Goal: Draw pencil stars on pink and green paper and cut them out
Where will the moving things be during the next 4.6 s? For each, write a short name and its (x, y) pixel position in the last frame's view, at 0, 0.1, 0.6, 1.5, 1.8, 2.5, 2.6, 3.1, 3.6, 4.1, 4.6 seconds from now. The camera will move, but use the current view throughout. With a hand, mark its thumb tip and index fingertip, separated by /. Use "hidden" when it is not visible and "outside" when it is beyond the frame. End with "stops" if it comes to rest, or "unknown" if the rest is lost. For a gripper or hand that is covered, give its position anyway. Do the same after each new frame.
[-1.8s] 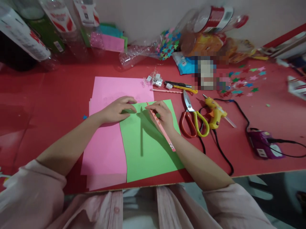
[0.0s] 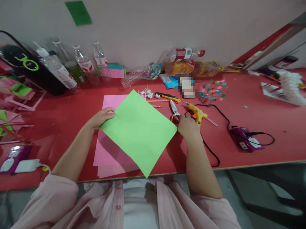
large green paper sheet: (139, 130) (141, 132) (144, 94) (125, 95) (97, 77) (87, 74) (93, 73) (97, 76) (103, 80) (113, 84) (116, 92)
red and yellow scissors: (176, 113) (176, 113) (170, 127) (162, 107) (160, 111) (146, 129) (146, 129) (145, 129) (143, 129) stops
left hand: (116, 115)/(114, 114) (118, 116)/(116, 114) (114, 116)/(111, 110) (126, 123)/(125, 121) (111, 110)/(111, 109) (108, 113)/(107, 111) (110, 115)/(108, 112) (111, 116)/(110, 110) (112, 117)/(110, 110) (116, 121)/(114, 113) (119, 124)/(119, 120)
right hand: (176, 118)/(177, 119) (174, 118)/(177, 119) (164, 120)/(164, 126) (147, 112)/(153, 113) (149, 114)/(154, 118) (135, 131)/(146, 133) (135, 132)/(146, 134) (134, 131)/(143, 134) (133, 131)/(143, 134) stops

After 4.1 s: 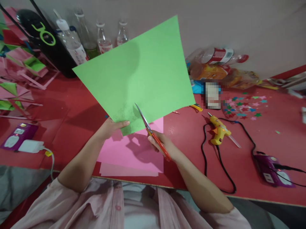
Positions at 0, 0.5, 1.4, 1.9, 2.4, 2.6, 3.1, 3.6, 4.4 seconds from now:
large green paper sheet: (136, 78) (138, 87) (152, 75) (132, 91) (140, 80) (146, 97) (144, 111) (145, 110) (148, 113)
red and yellow scissors: (152, 132) (152, 132) (161, 128) (159, 128) (158, 139) (161, 133) (156, 134) (153, 132) (154, 132)
left hand: (130, 120)/(127, 110) (134, 125)/(132, 119) (140, 123)/(145, 129) (120, 110)/(117, 109) (113, 108)/(112, 109) (113, 107)/(111, 110) (115, 104)/(116, 106) (120, 108)/(117, 108) (120, 110)/(117, 113)
right hand: (144, 137)/(153, 142) (145, 136)/(154, 141) (152, 130)/(157, 137) (153, 132)/(160, 138) (162, 141)/(155, 151) (156, 139)/(161, 145) (151, 135)/(155, 143) (148, 133)/(149, 142) (148, 133)/(151, 142)

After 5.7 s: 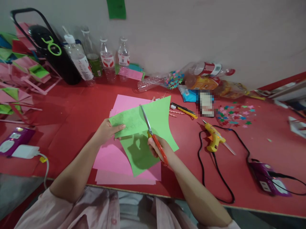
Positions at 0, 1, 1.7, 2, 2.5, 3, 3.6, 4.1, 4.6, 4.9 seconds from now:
large green paper sheet: (146, 135) (149, 157) (149, 157) (149, 157) (149, 157) (149, 157) (149, 157) (149, 157) (142, 172) (140, 175)
red and yellow scissors: (153, 135) (175, 121) (160, 127) (160, 126) (175, 121) (202, 119) (172, 120) (169, 122) (168, 134) (177, 136)
small green paper rectangle: hidden (155, 126) (148, 136) (148, 136) (158, 130) (173, 118) (150, 134) (135, 145) stops
small pink paper rectangle: hidden hidden (121, 111) (122, 111) (136, 121) (137, 133) (137, 135) (138, 139) (133, 144) (132, 148)
stack of large pink paper sheets: (117, 149) (117, 149) (117, 149) (117, 149) (117, 149) (117, 149) (117, 149) (117, 149) (117, 149) (119, 143)
left hand: (126, 126)/(122, 128) (124, 120)/(122, 117) (121, 119)/(123, 111) (113, 106)/(110, 103) (124, 119)/(121, 114) (129, 126)/(128, 123) (137, 126)/(135, 123) (130, 132)/(134, 128) (124, 138)/(127, 134) (123, 141)/(126, 137)
right hand: (146, 136)/(151, 145) (164, 129)/(167, 127) (161, 132)/(163, 132) (161, 131)/(164, 133) (166, 126)/(170, 125) (180, 123)/(186, 122) (162, 127)/(167, 125) (168, 128)/(169, 127) (160, 134)/(162, 134) (164, 139)/(167, 139)

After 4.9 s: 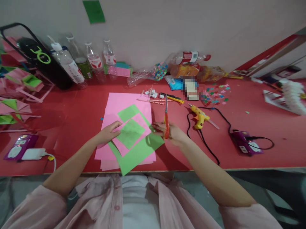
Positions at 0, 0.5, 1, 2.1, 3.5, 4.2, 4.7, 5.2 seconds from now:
large green paper sheet: (136, 151) (110, 153) (99, 149) (100, 136) (87, 139) stops
red and yellow scissors: (166, 120) (145, 117) (140, 109) (166, 103) (160, 105) (153, 110) (153, 109) (162, 106)
small green paper rectangle: (131, 134) (121, 131) (122, 123) (147, 106) (144, 109) (136, 116) (138, 118) (135, 110)
small pink paper rectangle: (130, 137) (119, 134) (120, 128) (141, 109) (136, 113) (137, 130) stops
stack of large pink paper sheets: (115, 127) (106, 122) (93, 127) (92, 124) (85, 123) stops
left hand: (121, 132)/(123, 129) (112, 128)/(112, 127) (115, 121)/(114, 118) (119, 152)/(131, 133) (130, 115)/(129, 111) (125, 112)/(128, 111) (132, 124)/(130, 121) (131, 120)/(137, 120)
right hand: (156, 124)/(159, 123) (136, 125)/(138, 124) (132, 121)/(138, 116) (155, 110)/(161, 107) (152, 111)/(158, 109) (144, 117)/(149, 115) (145, 114)/(152, 115) (146, 113)/(153, 111)

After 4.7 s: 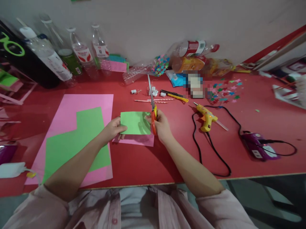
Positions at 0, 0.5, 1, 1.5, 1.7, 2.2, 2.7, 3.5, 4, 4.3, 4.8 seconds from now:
red and yellow scissors: (153, 110) (164, 107) (151, 111) (156, 111) (153, 118) (145, 128) (145, 128) (143, 128) stops
small green paper rectangle: (135, 123) (132, 114) (126, 118) (129, 113) (108, 102) (106, 101) (106, 102) (106, 102) (110, 105) stops
left hand: (129, 128)/(127, 124) (127, 126)/(135, 124) (135, 126)/(129, 137) (135, 122)/(133, 126) (119, 110)/(119, 116) (120, 110)/(122, 114) (120, 110)/(123, 112) (119, 109)/(122, 115) (121, 112)/(125, 122) (121, 112)/(124, 121) (113, 108)/(114, 111)
right hand: (144, 117)/(152, 117) (145, 117)/(154, 113) (137, 121)/(146, 120) (142, 118)/(151, 119) (144, 128)/(152, 125) (137, 134)/(150, 136) (136, 133)/(147, 137) (134, 132)/(148, 135) stops

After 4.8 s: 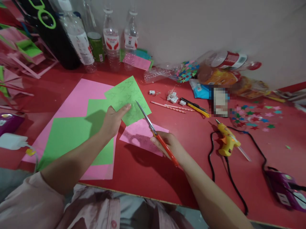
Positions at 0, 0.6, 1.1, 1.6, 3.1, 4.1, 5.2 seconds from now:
red and yellow scissors: (156, 134) (156, 134) (156, 134) (156, 134) (158, 136) (157, 135) (168, 124)
small green paper rectangle: (127, 101) (131, 104) (135, 107) (134, 107) (139, 115) (139, 117) (143, 125)
left hand: (130, 104)/(129, 107) (133, 107)/(130, 115) (137, 110)/(139, 110) (135, 110)/(135, 111) (137, 108)/(137, 115) (138, 110)/(140, 112) (147, 120)/(143, 124)
right hand: (147, 137)/(160, 144) (147, 137)/(160, 144) (147, 136)/(159, 145) (148, 135)/(159, 144) (147, 138)/(156, 147) (145, 137)/(156, 146) (154, 134)/(162, 137)

